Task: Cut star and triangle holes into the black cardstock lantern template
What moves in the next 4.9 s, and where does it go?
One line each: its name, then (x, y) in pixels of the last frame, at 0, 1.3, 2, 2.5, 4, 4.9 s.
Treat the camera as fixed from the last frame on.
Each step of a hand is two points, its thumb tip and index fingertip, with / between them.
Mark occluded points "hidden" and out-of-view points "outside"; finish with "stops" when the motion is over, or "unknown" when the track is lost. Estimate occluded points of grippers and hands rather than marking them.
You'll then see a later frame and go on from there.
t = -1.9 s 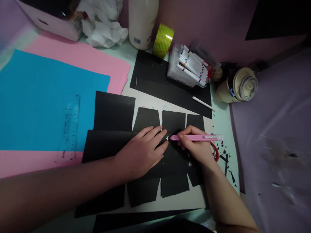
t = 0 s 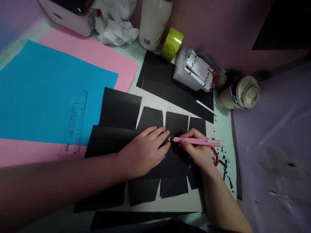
pink craft knife: (199, 142) (200, 140) (184, 151) (180, 155) stops
silver foil sheet: hidden hidden outside outside (252, 179) (226, 181)
left hand: (166, 154)/(171, 143) (165, 154)/(170, 143) (168, 157)/(172, 137) (169, 157)/(171, 137) (204, 171)/(196, 151) (185, 139)/(181, 138)
right hand: (181, 139)/(182, 141) (182, 137)/(184, 141) (202, 167)/(199, 143) (236, 219)/(232, 212) (241, 156)/(231, 150) (253, 155)/(262, 132)

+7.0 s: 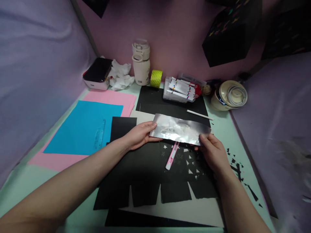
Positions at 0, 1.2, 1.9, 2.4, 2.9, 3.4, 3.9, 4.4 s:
right hand: (199, 135)/(197, 139) (203, 132)/(197, 138) (205, 132)/(198, 136) (204, 133)/(197, 135) (203, 133)/(199, 137) (203, 134)/(200, 138) (204, 133)/(199, 136) (207, 130)/(199, 135)

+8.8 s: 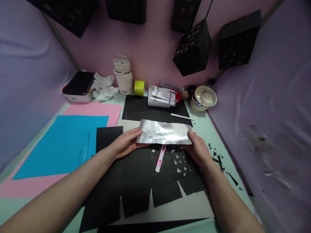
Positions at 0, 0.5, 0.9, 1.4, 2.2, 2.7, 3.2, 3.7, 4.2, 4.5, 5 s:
silver foil sheet: (164, 133) (166, 133) (167, 133) (168, 136) (157, 159) (156, 160) (157, 165) (156, 164) (154, 158) stops
left hand: (144, 131)/(148, 129) (145, 133)/(149, 130) (146, 133)/(150, 131) (143, 133)/(148, 130) (127, 162)/(133, 152) (130, 165)/(132, 152) (134, 172)/(135, 158) (135, 172)/(135, 158) (131, 170)/(132, 152) (129, 171)/(131, 148) (131, 175)/(129, 146)
right hand: (188, 131)/(184, 136) (190, 130)/(185, 135) (191, 131)/(185, 134) (197, 136)/(189, 136) (187, 154)/(182, 158) (186, 158)/(180, 161) (185, 162)/(186, 150) (184, 161)/(178, 154) (178, 167)/(177, 147) (179, 168)/(178, 147) (182, 172)/(181, 146)

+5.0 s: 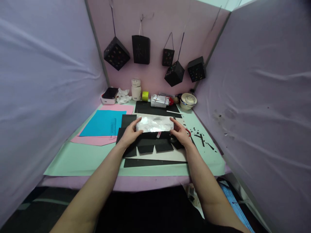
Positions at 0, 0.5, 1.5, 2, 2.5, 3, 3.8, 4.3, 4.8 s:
silver foil sheet: (155, 124) (155, 122) (155, 124) (156, 124) (156, 123) (156, 123) (159, 126) (166, 129) (188, 139)
left hand: (143, 131)/(142, 118) (142, 129)/(142, 117) (143, 130)/(142, 117) (145, 131)/(142, 116) (145, 131)/(142, 116) (146, 130)/(142, 116) (146, 132)/(146, 119) (153, 135)/(155, 123) (174, 145)/(177, 131)
right hand: (171, 131)/(170, 118) (170, 129)/(170, 118) (170, 129)/(170, 118) (171, 129)/(172, 117) (172, 129)/(173, 117) (171, 129)/(172, 117) (174, 132)/(173, 120) (180, 135)/(180, 122) (201, 148)/(204, 134)

